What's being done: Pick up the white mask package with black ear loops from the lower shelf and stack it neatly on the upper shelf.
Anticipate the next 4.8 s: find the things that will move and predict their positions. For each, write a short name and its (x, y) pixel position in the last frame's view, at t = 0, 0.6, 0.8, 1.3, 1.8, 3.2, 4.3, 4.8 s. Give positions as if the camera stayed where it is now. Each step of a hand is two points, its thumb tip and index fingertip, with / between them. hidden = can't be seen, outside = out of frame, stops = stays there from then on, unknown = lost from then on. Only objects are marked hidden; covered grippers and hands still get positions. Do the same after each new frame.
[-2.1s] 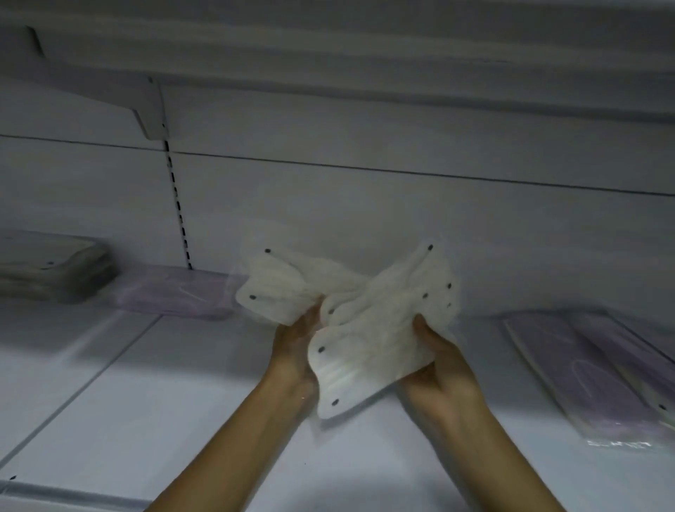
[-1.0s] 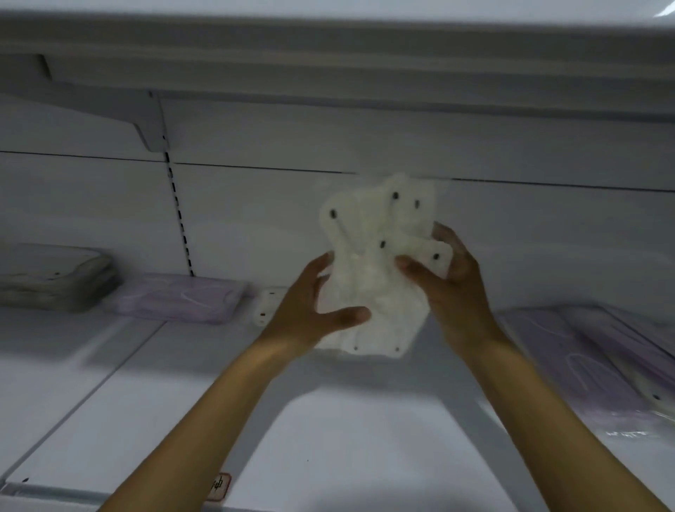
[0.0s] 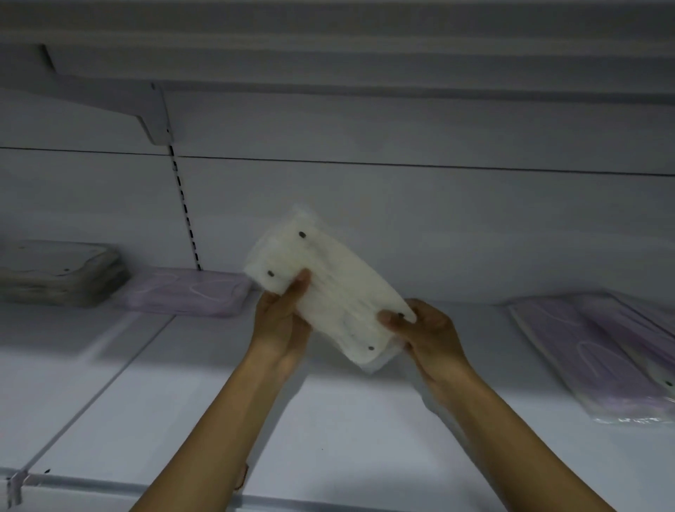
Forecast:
white packaged mask bunch: (329, 290) (335, 334) (322, 294) (331, 300) (329, 297) (330, 299) (323, 297) (323, 297)
left hand: (309, 275)/(311, 255) (289, 331)/(285, 319) (277, 284)/(253, 253) (311, 306)/(310, 301) (315, 310)/(317, 298) (310, 315)/(293, 289) (476, 335)/(473, 305) outside/(645, 356)
right hand: (375, 321)/(384, 311) (387, 339)/(392, 330) (377, 289)/(382, 282) (377, 288)/(389, 286) (327, 322)/(369, 286) (347, 312)/(380, 301) (476, 310)/(492, 283) outside

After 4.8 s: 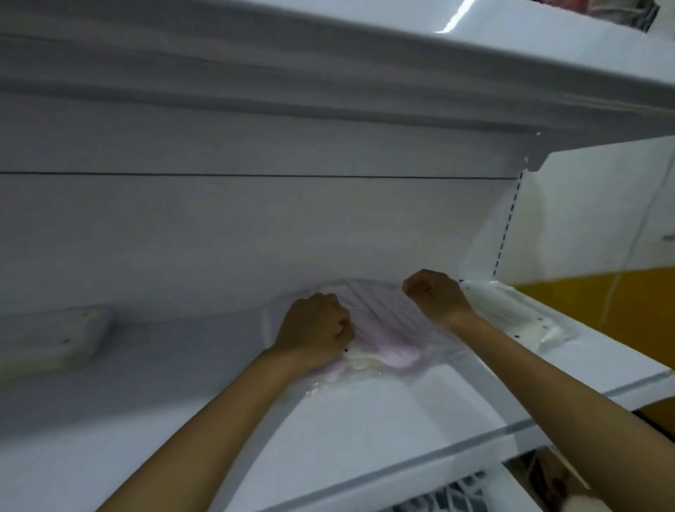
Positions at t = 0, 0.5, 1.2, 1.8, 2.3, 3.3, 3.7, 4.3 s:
purple packaged mask bunch: (388, 322) (393, 323) (394, 313) (400, 317) (422, 278) (404, 252) (385, 299) (297, 294)
left hand: (350, 323)/(342, 329) (360, 314)/(357, 310) (367, 270)/(362, 283) (339, 325)/(342, 315) (382, 303)/(370, 327) (425, 245)/(390, 238) (400, 297)/(388, 277) (283, 311)/(260, 298)
right hand: (410, 286)/(410, 294) (421, 307)/(425, 304) (400, 290)/(404, 302) (416, 307)/(414, 298) (445, 265)/(441, 263) (429, 248)/(432, 231) (395, 274)/(401, 266) (330, 255)/(299, 260)

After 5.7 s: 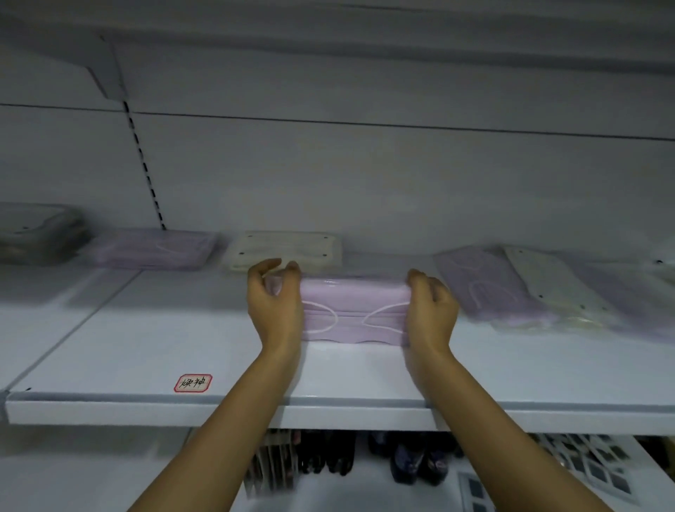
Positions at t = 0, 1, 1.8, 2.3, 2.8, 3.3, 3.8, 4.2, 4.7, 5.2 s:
purple packaged mask bunch: (353, 309) (274, 293) (137, 225) (160, 233) (159, 232) (151, 235) (146, 235) (142, 231) (146, 235) (136, 233)
left hand: (291, 261)/(283, 262) (225, 309)/(213, 299) (99, 225)/(75, 209) (151, 260)/(158, 228) (155, 242)/(157, 208) (149, 237)/(156, 223) (135, 224)/(152, 214) (129, 217)/(143, 209) (155, 255)/(162, 223) (122, 246)/(108, 201)
right hand: (410, 271)/(410, 292) (326, 281)/(329, 274) (173, 224)/(187, 223) (182, 221)/(217, 222) (186, 217)/(222, 232) (202, 250)/(199, 247) (184, 243)/(204, 240) (175, 244)/(166, 242) (205, 233)/(218, 235) (185, 220)/(215, 210)

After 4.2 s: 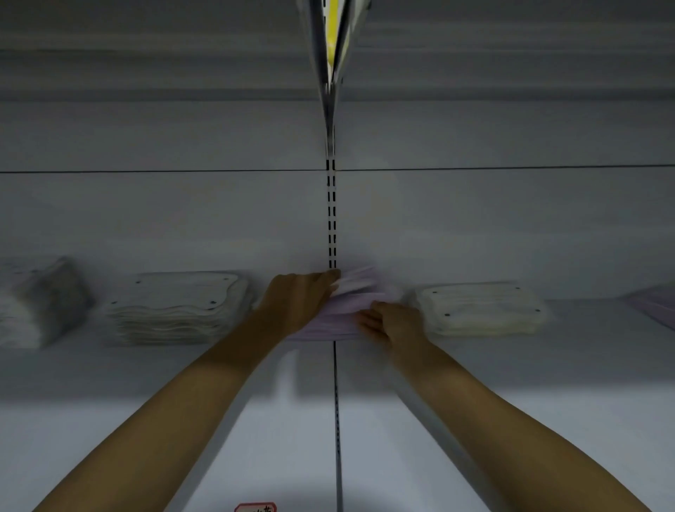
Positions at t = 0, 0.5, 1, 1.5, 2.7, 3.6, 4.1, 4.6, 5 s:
purple packaged mask bunch: (340, 298) (338, 301) (338, 301) (337, 294) (340, 300) (342, 299) (343, 298) (311, 297) (311, 297)
left hand: (330, 283)/(330, 272) (351, 323)/(348, 286) (327, 318)/(300, 266) (324, 310)/(296, 272) (284, 282)/(275, 274) (290, 288)/(262, 266) (320, 315)/(308, 297) (426, 313)/(406, 285) outside
right hand: (370, 309)/(367, 309) (406, 295)/(410, 295) (393, 282)/(408, 268) (363, 277)/(393, 258) (386, 278)/(396, 283) (387, 275)/(401, 277) (390, 273)/(398, 278) (472, 290)/(484, 260) outside

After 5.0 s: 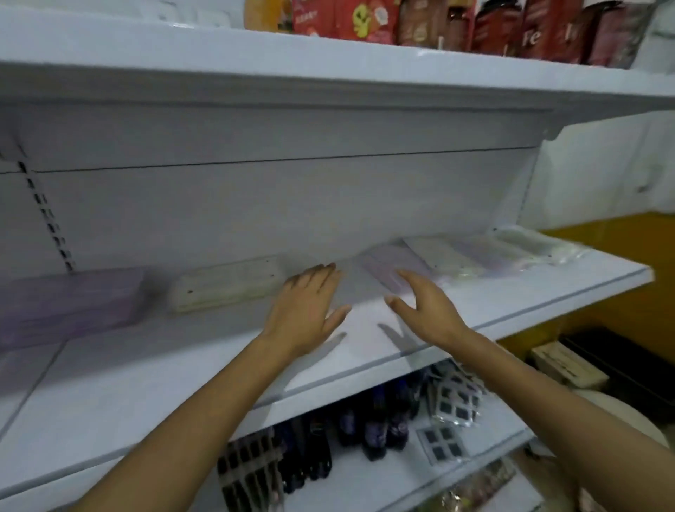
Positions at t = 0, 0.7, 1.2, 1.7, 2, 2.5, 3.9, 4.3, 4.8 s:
white packaged mask bunch: (441, 257) (441, 257) (441, 257) (428, 256) (444, 220) (462, 235) (340, 261) (338, 271) (328, 283)
left hand: (344, 307)/(332, 285) (445, 262)/(432, 246) (442, 262)/(427, 250) (437, 251)/(429, 255) (422, 241)/(425, 240) (465, 218)/(447, 212) (358, 262)/(346, 256) (350, 267)/(342, 273) (325, 278)/(329, 281)
right hand: (387, 296)/(399, 269) (473, 276)/(469, 265) (460, 240)/(460, 244) (425, 243)/(425, 245) (451, 214)/(445, 210) (470, 221)/(468, 223) (364, 247)/(358, 231) (362, 270)/(368, 283) (395, 242)/(395, 248)

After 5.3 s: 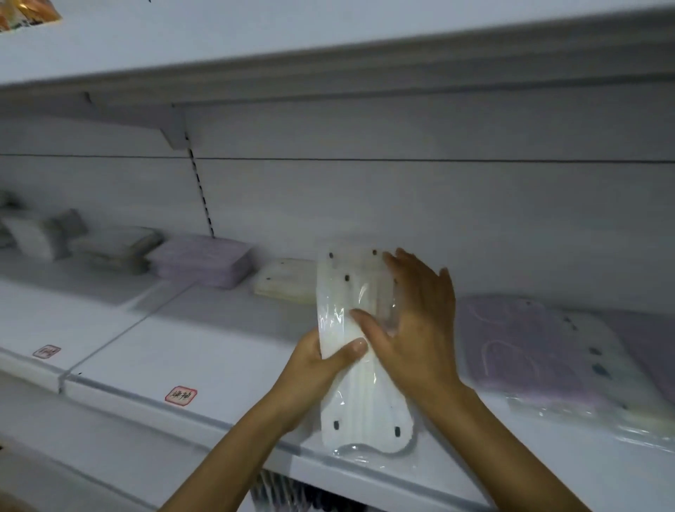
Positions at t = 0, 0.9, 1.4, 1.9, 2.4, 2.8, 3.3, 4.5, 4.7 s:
white packaged mask bunch: (361, 348) (301, 280) (314, 305) (317, 298) (310, 297) (311, 293) (317, 309) (356, 277) (329, 271)
left hand: (365, 335)/(367, 333) (310, 273)/(298, 250) (294, 279)/(298, 278) (287, 275)/(295, 266) (294, 287)/(289, 293) (283, 269)/(279, 280) (291, 274)/(301, 283) (291, 280)/(297, 289) (305, 280)/(311, 274)
right hand: (355, 301)/(387, 252) (316, 294)/(326, 274) (331, 299)/(336, 295) (337, 297)/(342, 283) (335, 299)/(332, 285) (341, 299)/(341, 285) (331, 305)/(333, 295) (357, 275)/(387, 265) (337, 278)/(352, 264)

